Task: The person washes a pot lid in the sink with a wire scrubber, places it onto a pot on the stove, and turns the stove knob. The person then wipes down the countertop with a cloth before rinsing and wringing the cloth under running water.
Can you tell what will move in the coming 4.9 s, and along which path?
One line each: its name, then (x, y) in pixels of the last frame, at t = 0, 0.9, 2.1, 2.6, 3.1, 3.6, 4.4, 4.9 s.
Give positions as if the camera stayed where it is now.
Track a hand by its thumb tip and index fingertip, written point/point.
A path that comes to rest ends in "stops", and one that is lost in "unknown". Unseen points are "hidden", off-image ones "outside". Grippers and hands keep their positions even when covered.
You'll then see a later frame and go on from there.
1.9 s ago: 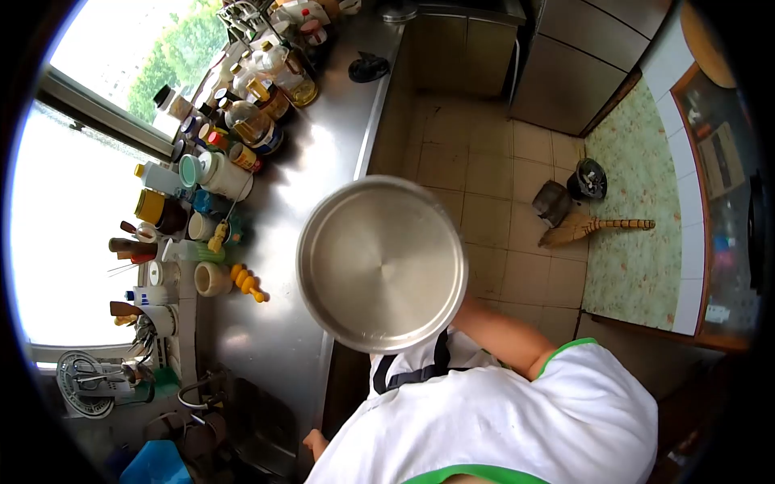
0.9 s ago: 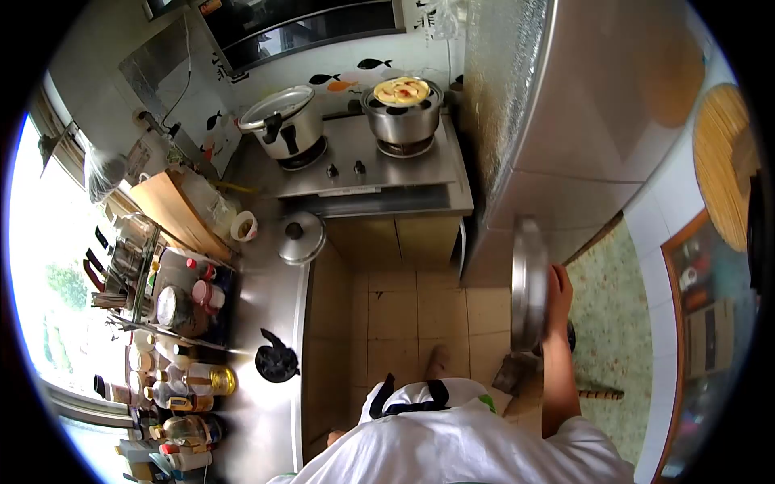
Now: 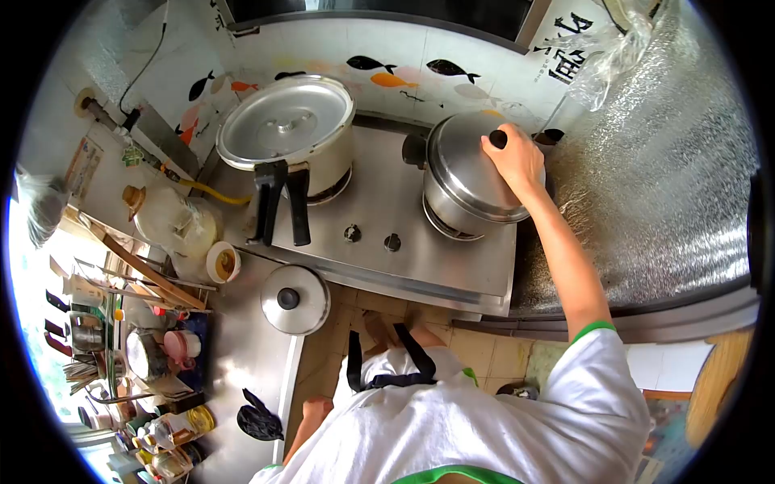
large steel pot lid: (484, 163) (472, 154) stops
black stove knob: (392, 242) (392, 242) (392, 242) (384, 236) (389, 230) (383, 234) (377, 238) (373, 240)
left hand: (322, 396)/(324, 396) (179, 180)/(191, 174) (264, 302)/(272, 290) (304, 368)/(311, 357) (326, 375)/(333, 367) (335, 368)/(342, 363) (345, 366)/(353, 361) (348, 368)/(355, 363)
right hand: (487, 138)/(503, 131) (406, 270)/(397, 261) (381, 239)/(395, 246) (375, 240)/(397, 236) (389, 238)/(404, 231) stops

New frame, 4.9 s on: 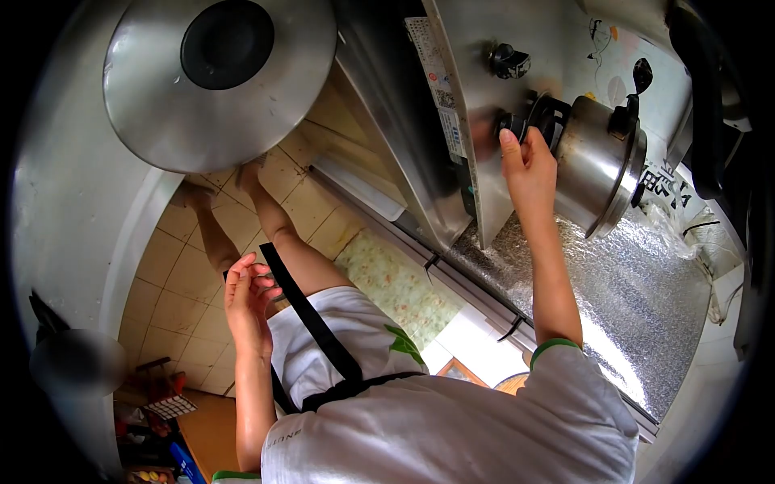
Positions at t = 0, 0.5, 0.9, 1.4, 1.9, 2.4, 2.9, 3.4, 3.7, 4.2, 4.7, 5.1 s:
black stove knob: (510, 126) (509, 131) (509, 131) (514, 115) (516, 108) (516, 105) (516, 106) (512, 106) hidden hidden hidden hidden
black cloth: (51, 322) (51, 322) (51, 322) (51, 322) (51, 322) (51, 322) (51, 322) (51, 322) (51, 322) (51, 322) (68, 346) (101, 455)
left hand: (243, 268)/(254, 257) (221, 308)/(228, 293) (236, 346)/(235, 329) (238, 360)/(238, 347) (256, 343)/(258, 331) (260, 340)/(261, 326) (260, 341)/(263, 329) (260, 345)/(262, 333) (266, 396)/(261, 381) (253, 453)/(246, 445) (229, 470)/(224, 466) (175, 481)/(171, 475)
right hand: (501, 132)/(516, 153) (474, 199)/(477, 195) (478, 192)/(487, 176) (525, 119)/(515, 110) (528, 115)/(510, 105) (528, 115)/(511, 104) (528, 115)/(512, 103) (528, 115)/(523, 104) (539, 159)/(542, 153) (233, 419)/(217, 436) (69, 356)/(51, 328) unknown

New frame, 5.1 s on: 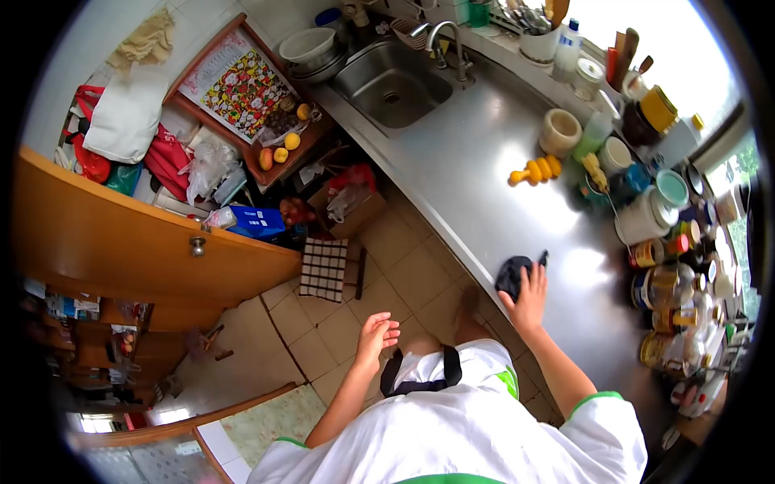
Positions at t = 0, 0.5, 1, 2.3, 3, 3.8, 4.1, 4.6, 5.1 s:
black cloth: (516, 275) (370, 140) (325, 89) (476, 138) (511, 100) (364, 118) (322, 88) (363, 114) (477, 73)
left hand: (389, 328)/(391, 322) (337, 216)/(340, 215) (284, 162)/(288, 162) (350, 127)/(355, 130) (344, 137)/(348, 141) (319, 127)/(324, 129) (293, 122)/(297, 124) (320, 97)/(326, 100) (341, 98)/(346, 100)
right hand: (504, 294)/(527, 269) (363, 154)/(377, 130) (317, 95)/(328, 79) (461, 140)/(485, 139) (495, 98)/(514, 93) (354, 130)/(358, 112) (313, 99)/(317, 85) (359, 130)/(364, 109) (466, 77)/(478, 69)

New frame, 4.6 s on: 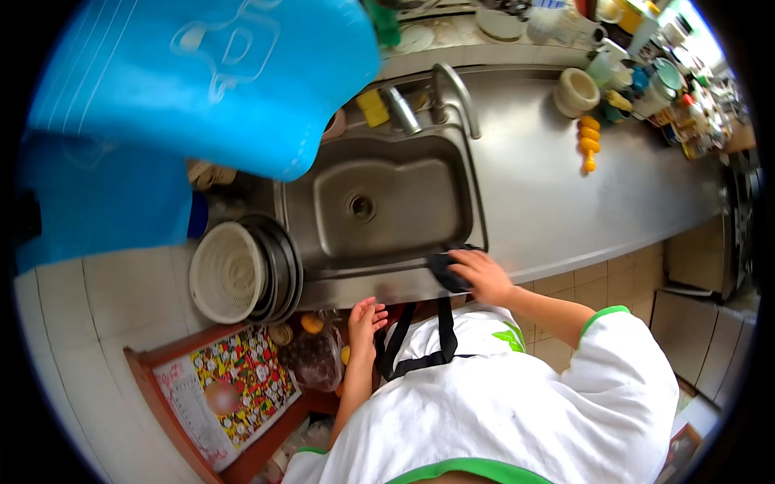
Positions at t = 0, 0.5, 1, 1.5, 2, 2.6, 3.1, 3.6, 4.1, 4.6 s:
black cloth: (452, 269) (463, 104) (472, 175) (456, 172) (352, 103) (324, 123) (416, 154) (446, 144) (461, 129) (480, 227)
yellow and green sponge: (372, 108) (372, 108) (367, 101) (355, 140) (297, 153) (283, 174) (334, 161) (357, 196) (387, 228) (393, 225)
pink plastic basket: (333, 123) (333, 123) (333, 123) (333, 123) (298, 130) (295, 129) (322, 115) (333, 119) stops
left hand: (371, 306)/(373, 300) (397, 281)/(396, 276) (368, 115)/(354, 106) (360, 134)/(346, 125) (310, 150)/(301, 150) (297, 151)/(288, 153) (341, 135)/(328, 129) (361, 173)/(338, 162) (381, 205)/(382, 203) (367, 189)/(388, 203)
right hand: (470, 284)/(452, 266) (459, 119)/(463, 98) (479, 194)/(466, 170) (460, 188)/(453, 164) (355, 131)/(355, 106) (330, 143)/(323, 132) (417, 155)/(423, 145) (451, 136)/(449, 123) (468, 151)/(455, 137) (490, 222)/(490, 206)

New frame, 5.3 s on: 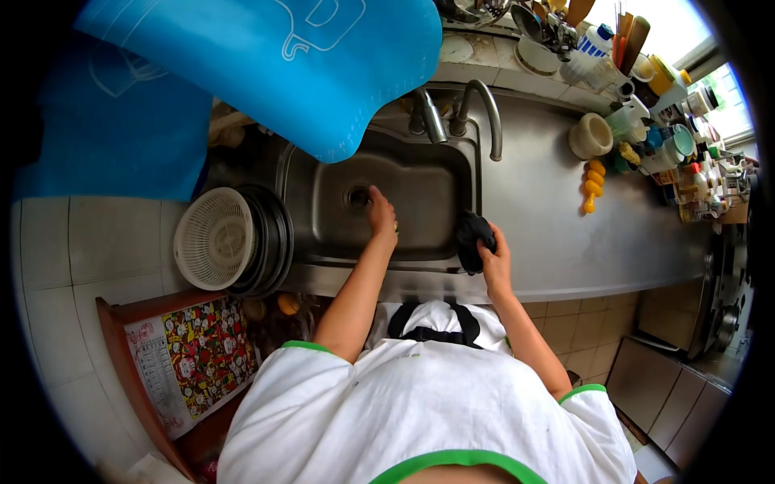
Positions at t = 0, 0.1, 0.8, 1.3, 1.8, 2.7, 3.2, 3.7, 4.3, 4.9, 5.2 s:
black cloth: (473, 241) (475, 239) (488, 257) (482, 254) (488, 220) (441, 191) (449, 171) (433, 172) (433, 194) (432, 190) (431, 205)
yellow and green sponge: (395, 226) (395, 226) (406, 168) (397, 168) hidden hidden hidden hidden (345, 101) stops
left hand: (375, 187)/(384, 205) (381, 193)/(385, 203) (397, 189)/(382, 178) (401, 173)/(387, 166) (356, 118)/(348, 100) (432, 131)/(429, 127) (440, 151)/(440, 154) (413, 158)/(427, 160) (424, 173)/(439, 177) (422, 180)/(435, 184) (427, 183)/(436, 185)
right hand: (479, 240)/(482, 224) (481, 237)/(484, 222) (496, 257)/(500, 243) (492, 263)/(496, 249) (497, 233)/(499, 213) (462, 177)/(444, 175) (456, 160)/(442, 161) (455, 153)/(444, 160) (440, 171)/(440, 172) (429, 179)/(436, 185) (438, 181)/(435, 193)

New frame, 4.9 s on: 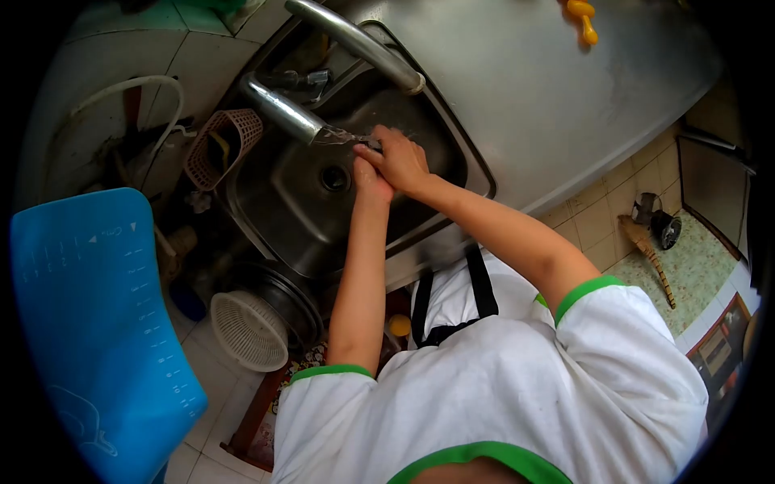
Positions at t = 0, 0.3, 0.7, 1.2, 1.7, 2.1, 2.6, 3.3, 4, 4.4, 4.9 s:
black cloth: (377, 146) (390, 157) (372, 139) (391, 136) (368, 147) (385, 159) (396, 148) (403, 165) (368, 130) (384, 124) (399, 140)
left hand: (360, 141)/(377, 132) (367, 139)/(380, 131) (330, 137)/(342, 120) (362, 148)/(369, 145) (370, 150)/(385, 138) (372, 145)/(391, 134) (378, 139)/(394, 130) (378, 135)/(393, 134) (321, 122)/(339, 127) (330, 146)/(347, 158) (354, 119)/(364, 112)
right hand: (359, 147)/(375, 138) (376, 128)/(387, 137) (409, 142)/(403, 129) (399, 109)/(387, 114) (373, 152)/(377, 143) (378, 136)/(388, 134) (383, 122)/(393, 124) (387, 126)/(393, 137) (380, 155)/(374, 114) (395, 132)/(384, 113) (427, 163)/(425, 148)

